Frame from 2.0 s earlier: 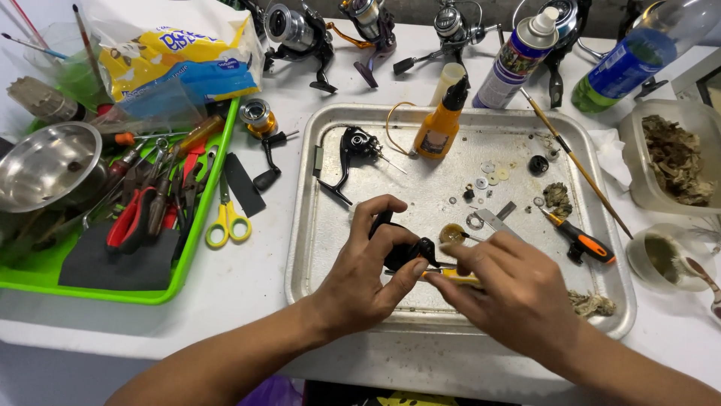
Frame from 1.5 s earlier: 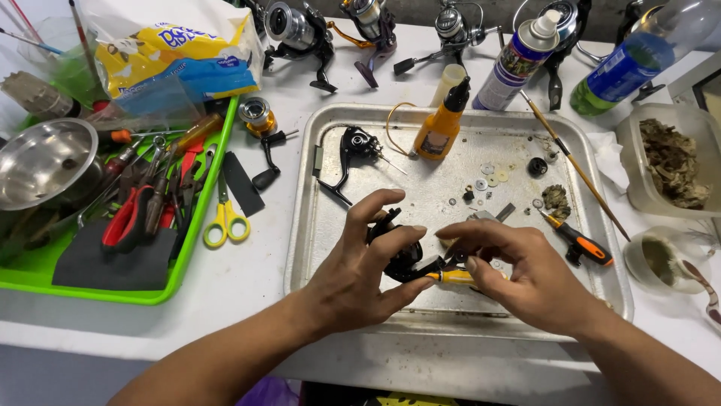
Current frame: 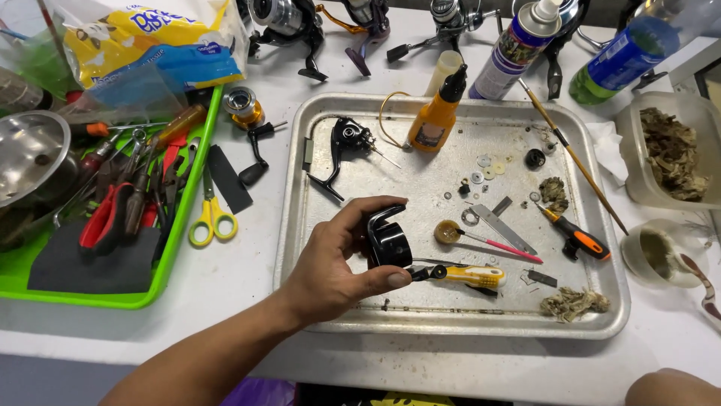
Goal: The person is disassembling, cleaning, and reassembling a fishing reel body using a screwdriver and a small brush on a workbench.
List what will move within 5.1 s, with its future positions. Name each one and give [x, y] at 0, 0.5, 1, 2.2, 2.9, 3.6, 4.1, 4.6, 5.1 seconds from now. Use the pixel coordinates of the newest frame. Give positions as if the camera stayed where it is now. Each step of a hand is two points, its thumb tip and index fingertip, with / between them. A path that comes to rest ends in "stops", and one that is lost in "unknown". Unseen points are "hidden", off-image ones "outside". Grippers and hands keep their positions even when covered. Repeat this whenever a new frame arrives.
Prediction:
black reel rotor with bail arm: [389, 241] [370, 212] [370, 207] [383, 220] [391, 230] [390, 229] [391, 230] [383, 220] [384, 221]
small pink-handled brush: [496, 245] [488, 246] [498, 239] [484, 223] [515, 251] [479, 282] [485, 268] [490, 226] [489, 227]
left hand: [409, 276]/[403, 206] [380, 227]/[379, 176] [386, 234]/[374, 179] [398, 245]/[390, 191] [403, 258]/[401, 199] [408, 260]/[391, 205] [410, 267]/[389, 210] [402, 248]/[380, 199] [402, 251]/[382, 200]

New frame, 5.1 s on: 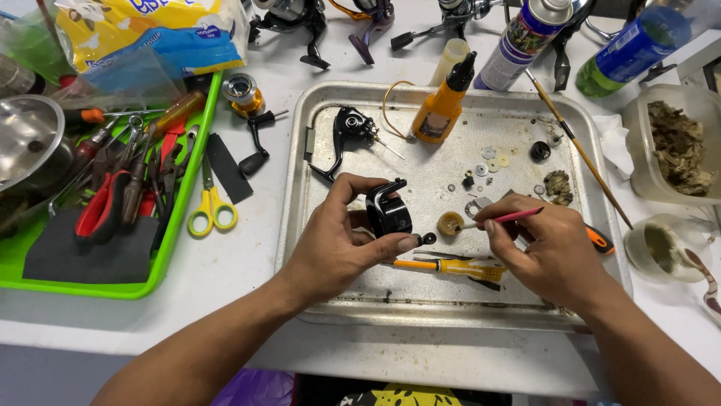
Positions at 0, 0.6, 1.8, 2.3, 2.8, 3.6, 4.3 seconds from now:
black reel rotor with bail arm: [390, 212] [392, 215] [411, 236] [408, 233] [402, 227] [407, 235] [396, 219]
small pink-handled brush: [501, 218] [516, 248] [500, 258] [506, 275] [493, 277] [498, 236] [527, 278]
left hand: [408, 243]/[387, 190] [410, 241]/[388, 196] [424, 264]/[424, 202] [423, 263]/[414, 209] [422, 259]/[404, 207] [428, 274]/[405, 210] [401, 221]/[397, 201]
right hand: [488, 224]/[477, 220] [498, 252]/[483, 245] [483, 269]/[465, 274] [489, 282]/[470, 278] [463, 279]/[465, 265] [477, 238]/[482, 257] [501, 277]/[489, 267]

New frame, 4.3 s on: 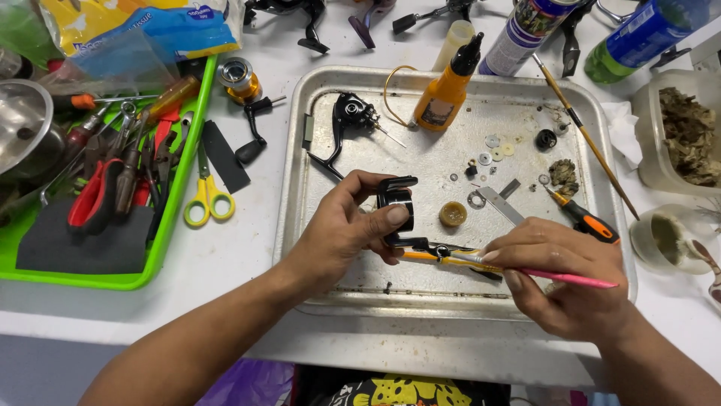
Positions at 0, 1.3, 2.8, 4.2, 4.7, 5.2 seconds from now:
black reel rotor with bail arm: [397, 210] [400, 211] [381, 185] [372, 180] [400, 238] [399, 235]
small pink-handled brush: [532, 271] [554, 268] [587, 197] hidden [552, 227] [540, 228]
tiny silvery-white washer: [453, 177] [453, 177] [453, 177] [451, 179] [460, 257] [459, 272]
left hand: [401, 212]/[397, 191] [404, 225]/[408, 187] [387, 202]/[381, 155] [379, 201]/[375, 150] [400, 268]/[423, 200] [399, 262]/[421, 198]
right hand: [505, 270]/[492, 260] [528, 257]/[515, 249] [558, 185]/[538, 166] [452, 179]/[459, 172] [475, 265]/[473, 256] [471, 284]/[475, 272]

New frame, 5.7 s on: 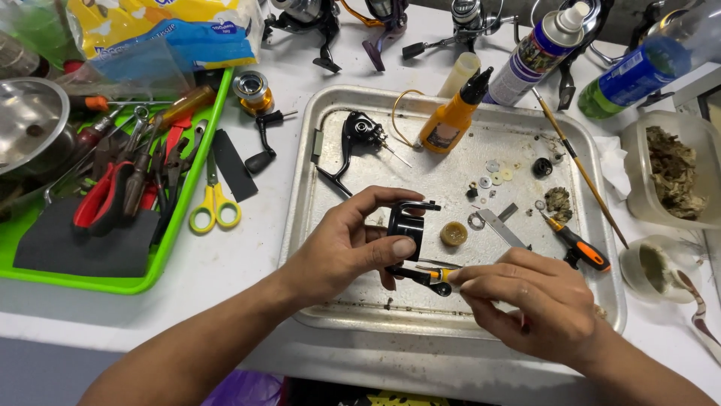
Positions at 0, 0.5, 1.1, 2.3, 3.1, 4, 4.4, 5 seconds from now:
black reel rotor with bail arm: [407, 231] [411, 255] [416, 274] [406, 237] [408, 238] [408, 238] [409, 239] [400, 221]
small pink-handled brush: [526, 319] [528, 293] [526, 288] [546, 269] [551, 268] [546, 267] [545, 267] [556, 232]
tiny silvery-white washer: [456, 284] [471, 269] [467, 253] [441, 300] [440, 297] [438, 296] [437, 294] [433, 271]
left hand: [411, 248]/[423, 203] [407, 266]/[434, 226] [412, 279]/[448, 244] [410, 251]/[424, 208] [416, 258]/[426, 209] [416, 262]/[428, 209] [417, 263]/[429, 210] [412, 242]/[410, 198]
right hand: [461, 290]/[466, 285] [472, 269]/[477, 267] [474, 259]/[473, 254] [459, 309]/[454, 301] [453, 317]/[457, 305] [445, 316]/[452, 302] [443, 316]/[448, 297] [598, 209]/[545, 203]

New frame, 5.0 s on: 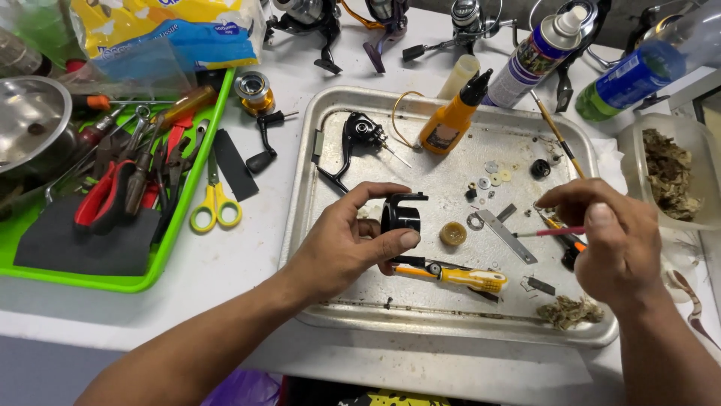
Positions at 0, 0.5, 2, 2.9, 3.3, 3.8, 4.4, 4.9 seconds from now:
black reel rotor with bail arm: [401, 220] [395, 214] [398, 218] [405, 222] [405, 223] [408, 226] stops
small pink-handled brush: [554, 231] [528, 210] [498, 228] [515, 261] [509, 274] [509, 279] [501, 282] [508, 272]
left hand: [413, 240]/[411, 197] [405, 226]/[399, 192] [411, 234]/[402, 196] [415, 242]/[410, 199] [417, 245]/[409, 200] [419, 246]/[413, 203] [428, 260]/[418, 206] [423, 253]/[417, 205]
right hand: [596, 209]/[544, 203] [518, 221]/[508, 214] [487, 236]/[479, 225] [508, 267]/[491, 258] [493, 279]/[482, 267] [499, 286]/[482, 279] [470, 284]/[485, 284] [490, 275]/[487, 270]

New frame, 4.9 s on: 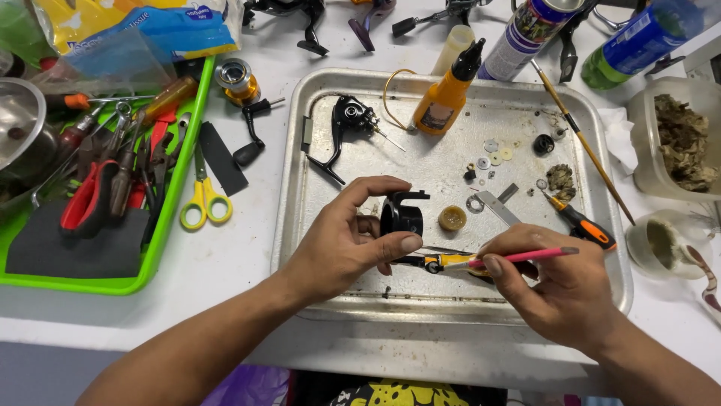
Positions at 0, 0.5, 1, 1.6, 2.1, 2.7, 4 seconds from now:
black reel rotor with bail arm: [402, 219] [404, 221] [402, 221] [402, 219] [396, 203] [427, 244] [348, 144]
small pink-handled brush: [507, 258] [495, 278] [503, 271] [510, 272] [561, 207] [521, 224] [600, 132]
tiny silvery-white washer: [433, 266] [433, 266] [434, 266] [435, 267] [449, 244] [462, 230] hidden
left hand: [414, 243]/[409, 192] [418, 249]/[411, 193] [419, 246]/[411, 193] [414, 242]/[408, 193] [400, 221]/[408, 166] [430, 278]/[426, 192] [358, 170]/[340, 116]
right hand: [487, 262]/[484, 256] [464, 278]/[479, 274] [475, 268]/[481, 265] [487, 272]/[487, 269] [501, 223]/[490, 206] [440, 283]/[467, 206] [568, 167]/[590, 121]

